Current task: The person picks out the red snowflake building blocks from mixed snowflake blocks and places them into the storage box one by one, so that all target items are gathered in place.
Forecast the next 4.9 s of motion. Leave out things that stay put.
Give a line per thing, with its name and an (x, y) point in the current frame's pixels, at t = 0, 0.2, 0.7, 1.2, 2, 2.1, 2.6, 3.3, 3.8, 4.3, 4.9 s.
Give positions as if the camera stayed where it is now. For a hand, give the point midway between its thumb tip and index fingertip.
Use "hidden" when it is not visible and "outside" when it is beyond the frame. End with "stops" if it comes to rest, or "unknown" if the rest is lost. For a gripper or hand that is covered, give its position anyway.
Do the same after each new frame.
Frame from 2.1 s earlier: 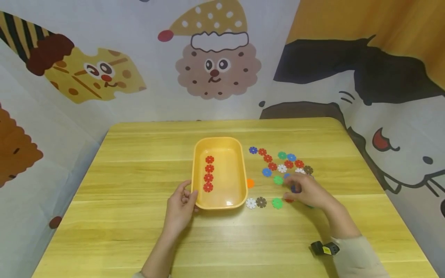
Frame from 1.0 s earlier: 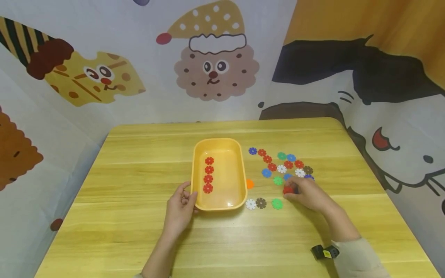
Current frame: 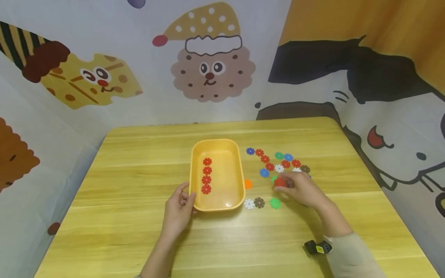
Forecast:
red snowflake block: (280, 183) (272, 178) (247, 176) (227, 181) (210, 193) (209, 194) stops
right hand: (277, 187) (269, 181) (244, 179) (224, 185) (207, 197) (207, 198) (213, 183) (240, 161) (259, 153) (268, 162) (270, 166)

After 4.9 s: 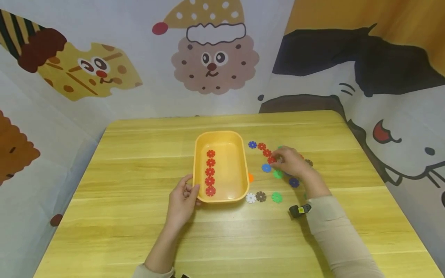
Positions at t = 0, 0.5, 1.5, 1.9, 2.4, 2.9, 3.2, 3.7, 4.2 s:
red snowflake block: (272, 160) (273, 161) (271, 157) (261, 152) (250, 149) (238, 147) (232, 147) (222, 145) (221, 149)
right hand: (272, 161) (273, 163) (270, 159) (259, 153) (248, 150) (237, 148) (231, 148) (222, 147) (220, 153)

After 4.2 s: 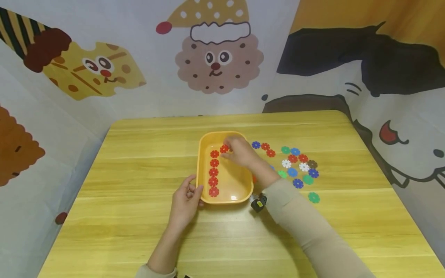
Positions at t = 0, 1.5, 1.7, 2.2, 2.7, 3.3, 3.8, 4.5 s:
red snowflake block: (271, 153) (271, 153) (271, 153) hidden hidden (269, 154) (269, 155) (252, 145)
right hand: (224, 153) (231, 141) (240, 139) (259, 140) (270, 148) (270, 154) (268, 156) (250, 147)

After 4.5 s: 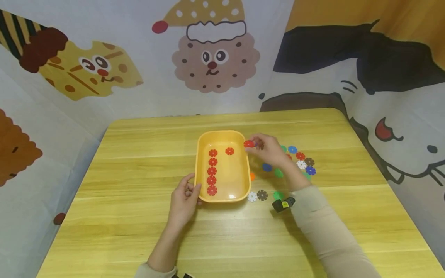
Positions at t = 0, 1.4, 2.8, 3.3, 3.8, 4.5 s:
red snowflake block: (249, 144) (226, 156) (226, 160) stops
right hand: (248, 146) (225, 159) (257, 139) (262, 149) stops

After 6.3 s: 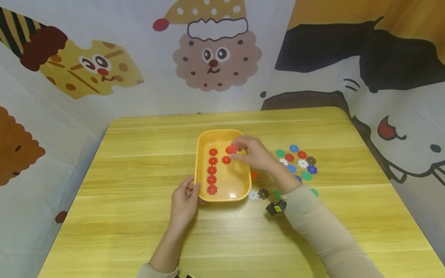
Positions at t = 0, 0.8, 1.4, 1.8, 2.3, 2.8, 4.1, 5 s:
red snowflake block: (232, 150) (227, 165) stops
right hand: (231, 152) (225, 168) (225, 166) (233, 148) (251, 145) (270, 141) (291, 159) (292, 157)

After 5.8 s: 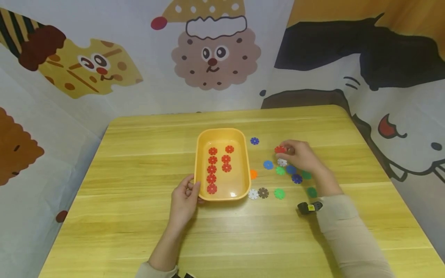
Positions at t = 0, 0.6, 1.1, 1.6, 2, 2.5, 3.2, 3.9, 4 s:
red snowflake block: (280, 150) (260, 152) (245, 154) (231, 163) (227, 170) (227, 176) stops
right hand: (279, 151) (259, 154) (244, 157) (230, 165) (226, 174) (227, 177) (242, 151) (270, 144) (274, 143)

